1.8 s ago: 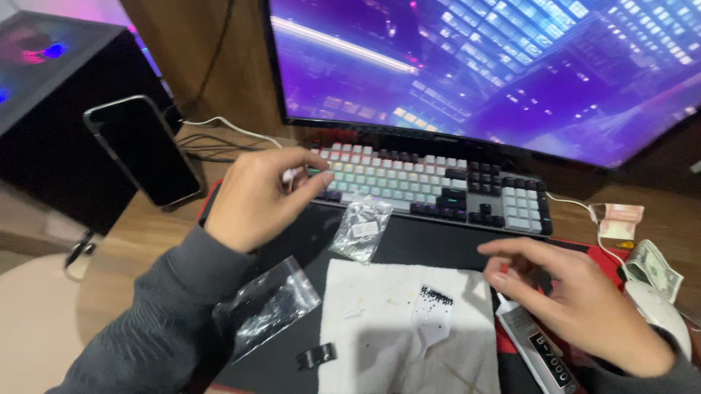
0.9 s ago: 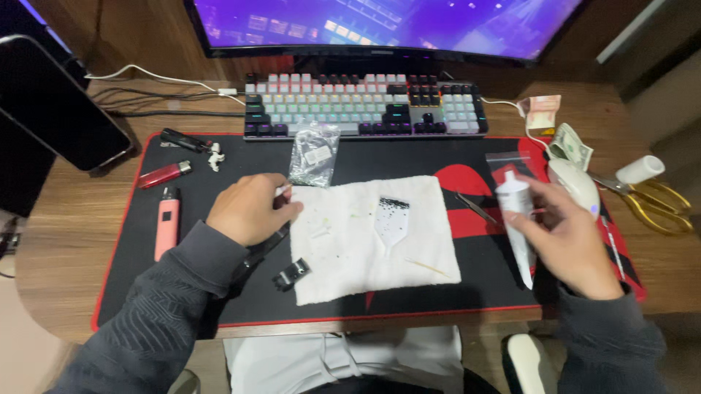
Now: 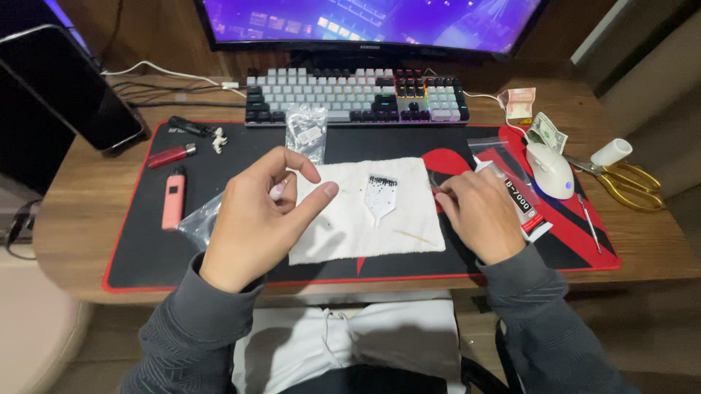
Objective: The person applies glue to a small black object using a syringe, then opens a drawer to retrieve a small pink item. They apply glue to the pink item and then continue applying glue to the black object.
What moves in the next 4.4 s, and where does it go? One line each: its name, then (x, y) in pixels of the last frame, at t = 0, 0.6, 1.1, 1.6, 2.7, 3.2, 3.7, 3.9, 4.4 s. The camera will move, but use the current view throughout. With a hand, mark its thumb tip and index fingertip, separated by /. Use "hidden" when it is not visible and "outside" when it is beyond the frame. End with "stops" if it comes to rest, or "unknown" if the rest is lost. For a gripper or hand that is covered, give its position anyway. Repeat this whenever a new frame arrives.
B-7000 glue tube: (515, 199) (480, 175) (492, 171) (463, 184) (497, 288) stops
white picker pen with pink end: (277, 192) (211, 280) (311, 354) (272, 282) (463, 168) (461, 173) (547, 169) (540, 178) (542, 173)
small black clip: (284, 238) (284, 238) hidden hidden (281, 230) (331, 246) (285, 229) (285, 242) (281, 260)
left hand: (330, 187)/(313, 186) (191, 246)/(268, 181) (310, 376)/(374, 265) (281, 246)/(313, 205) (297, 233)/(289, 212) (342, 246)/(341, 223) (302, 225)/(292, 206) (312, 216)/(293, 192) (416, 307)/(410, 299)
right hand: (438, 196)/(446, 195) (456, 180)/(475, 150) (481, 184)/(496, 157) (451, 193)/(466, 163) (430, 168)/(419, 160) (421, 177)/(418, 174) (520, 159)/(522, 150) (504, 181)/(532, 171) (528, 178)/(528, 156)

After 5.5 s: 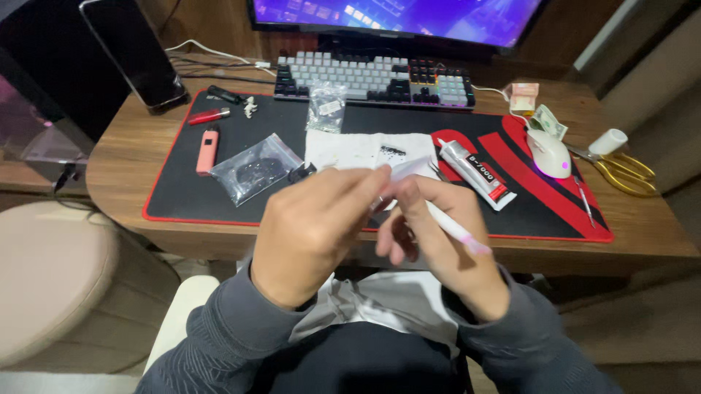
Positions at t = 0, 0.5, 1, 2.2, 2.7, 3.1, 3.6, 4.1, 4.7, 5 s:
white picker pen with pink end: (447, 223) (444, 206) (433, 218) (420, 205) (437, 200) (438, 200) (445, 194) (495, 160) (541, 153) (513, 172)
clear zip bag of pink wax squares: (405, 175) (404, 182) (377, 211) (364, 222) (376, 223) (376, 211) (375, 206) (432, 169) (504, 153) (497, 149)
small pink wax square: hidden hidden hidden hidden hidden hidden hidden (333, 162) (354, 181) (361, 193)
left hand: (366, 193)/(386, 170) (408, 218)/(394, 170) (371, 203)/(388, 211) (332, 209)/(362, 210) (363, 246)/(370, 237) (364, 206)/(370, 207) (372, 201)/(368, 207) (337, 159)/(341, 170) (363, 184)/(368, 173) (366, 184)/(374, 175)
right hand: (404, 185)/(374, 205) (395, 176)/(386, 189) (382, 194)/(381, 204) (369, 246)/(405, 204) (378, 226)/(416, 193) (375, 216)/(420, 192) (380, 210)/(420, 193) (440, 181)/(474, 161) (512, 162)/(536, 150) (500, 171)/(512, 165)

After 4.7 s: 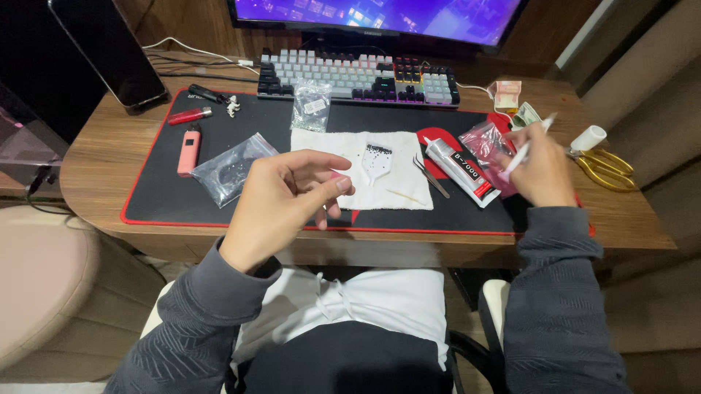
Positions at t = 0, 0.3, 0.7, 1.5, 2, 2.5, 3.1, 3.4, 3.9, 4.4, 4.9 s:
white picker pen with pink end: (525, 150) (498, 169) (464, 176) (446, 215) (458, 233) (462, 233) (446, 222) (449, 222) (444, 219) (440, 224) (442, 218)
clear zip bag of pink wax squares: (489, 151) (483, 147) (483, 149) (486, 167) stops
small pink wax square: (338, 181) (345, 192) (367, 183) (393, 197) (398, 207) (401, 209) (390, 201) (393, 205) (388, 200) (383, 208) (391, 204)
left hand: (348, 183)/(352, 172) (350, 184)/(358, 174) (359, 186)/(361, 166) (382, 199)/(386, 202) (391, 229)/(394, 220) (387, 224)/(395, 222) (385, 220)/(383, 221) (380, 215)/(387, 215) (381, 216)/(379, 216) (368, 213)/(363, 223) (360, 211)/(350, 224)
right hand: (496, 159)/(520, 147) (485, 169)/(497, 163) (413, 167)/(400, 155) (380, 218)/(386, 181) (395, 227)/(395, 182) (394, 229)/(398, 184) (382, 219)/(385, 180) (385, 220)/(390, 183) (381, 216)/(386, 182) (378, 226)/(379, 188) (385, 230)/(387, 188)

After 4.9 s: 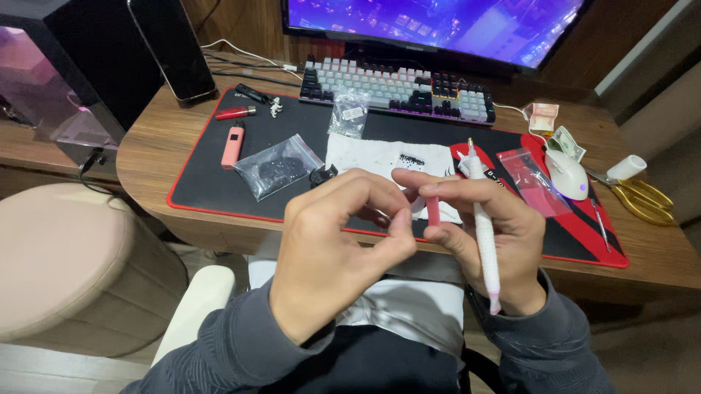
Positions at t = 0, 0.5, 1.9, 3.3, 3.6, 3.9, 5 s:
white picker pen with pink end: (483, 228) (478, 230) (566, 257) (514, 304) (504, 301) (502, 302) (492, 292)
small pink wax square: (433, 210) (429, 210) (424, 193) (420, 201) (418, 201) (413, 200) (412, 199)
left hand: (405, 213)/(397, 224) (421, 218)/(420, 219) (411, 194)/(427, 196) (415, 207)/(420, 207) (411, 205)/(418, 202) (407, 204)/(412, 202) (408, 197)/(414, 199)
right hand: (425, 234)/(430, 195) (422, 228)/(426, 196) (504, 214)/(498, 185) (447, 229)/(458, 232) (440, 233)/(448, 231) (441, 230)/(447, 231) (436, 222)/(441, 227)

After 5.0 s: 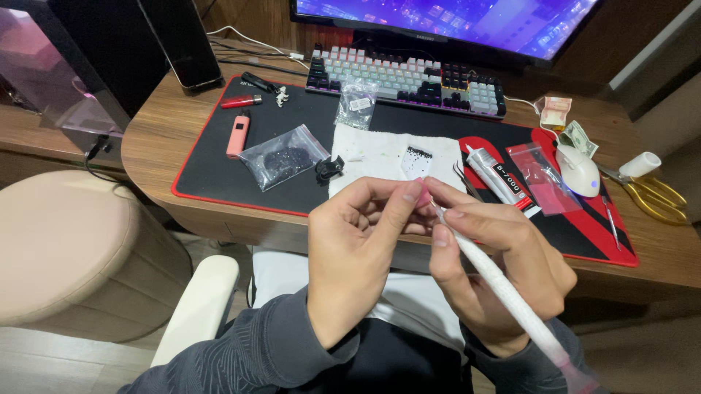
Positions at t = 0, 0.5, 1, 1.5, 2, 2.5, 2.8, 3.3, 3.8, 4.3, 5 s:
white picker pen with pink end: (502, 289) (500, 289) (492, 272) (488, 264) (497, 260) (503, 253) (497, 254) (517, 247) (510, 182) (496, 178) (564, 195)
small pink wax square: (421, 193) (421, 193) (413, 187) (412, 185) (413, 185) (412, 185) (416, 186) (417, 188) (416, 186) (365, 135) (271, 137)
left hand: (417, 191)/(423, 192) (416, 192)/(423, 195) (405, 183)/(421, 187) (403, 180)/(420, 187) (404, 180)/(417, 186) (405, 178)/(421, 189) (409, 182)/(424, 186) (410, 182)/(425, 190) (408, 178)/(430, 192) (358, 132)/(371, 133) (270, 116)/(269, 109)
right hand: (445, 217)/(450, 222) (442, 215)/(446, 221) (431, 211)/(438, 204) (428, 206)/(437, 201) (430, 208)/(443, 200) (431, 207)/(444, 201) (431, 202)/(447, 196) (439, 202)/(447, 192) (474, 180)/(455, 181) (482, 170)/(469, 179) (516, 194)/(498, 186)

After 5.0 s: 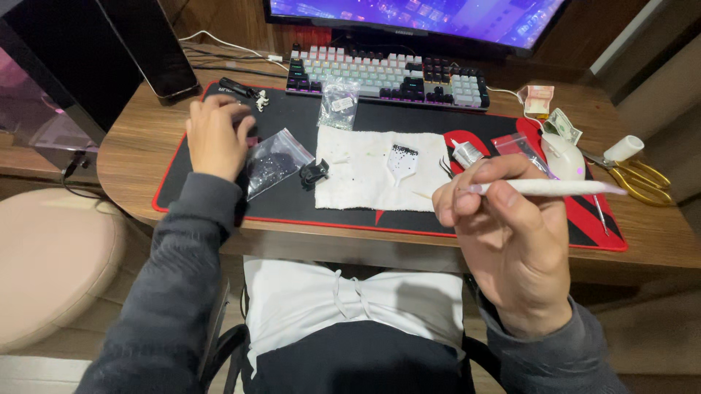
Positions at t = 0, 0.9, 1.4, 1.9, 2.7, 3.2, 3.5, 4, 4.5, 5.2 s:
white picker pen with pink end: (543, 188) (572, 231) (573, 233) (567, 229) (567, 228) (569, 229) (605, 187) (523, 145) (477, 163) (456, 152)
small black clip: (313, 172) (313, 172) (313, 172) (313, 172) (313, 172) (313, 172) (313, 172) (313, 172) (311, 172) (363, 164)
left hand: (249, 120)/(249, 112) (445, 238)/(458, 235) (448, 239)/(454, 236) (446, 235)/(459, 236) (455, 254)/(459, 240) (458, 260)/(462, 241) (415, 204)/(419, 168) (264, 165)/(255, 144) (323, 190)/(313, 158) (378, 175)/(372, 154)
right hand: (496, 190)/(478, 182) (512, 251)/(495, 228) (505, 251)/(493, 232) (505, 248)/(492, 231) (509, 248)/(492, 232) (511, 249)/(495, 231) (553, 194)/(534, 194) (476, 136)/(482, 123) (438, 155)/(441, 142) (419, 156)/(419, 157)

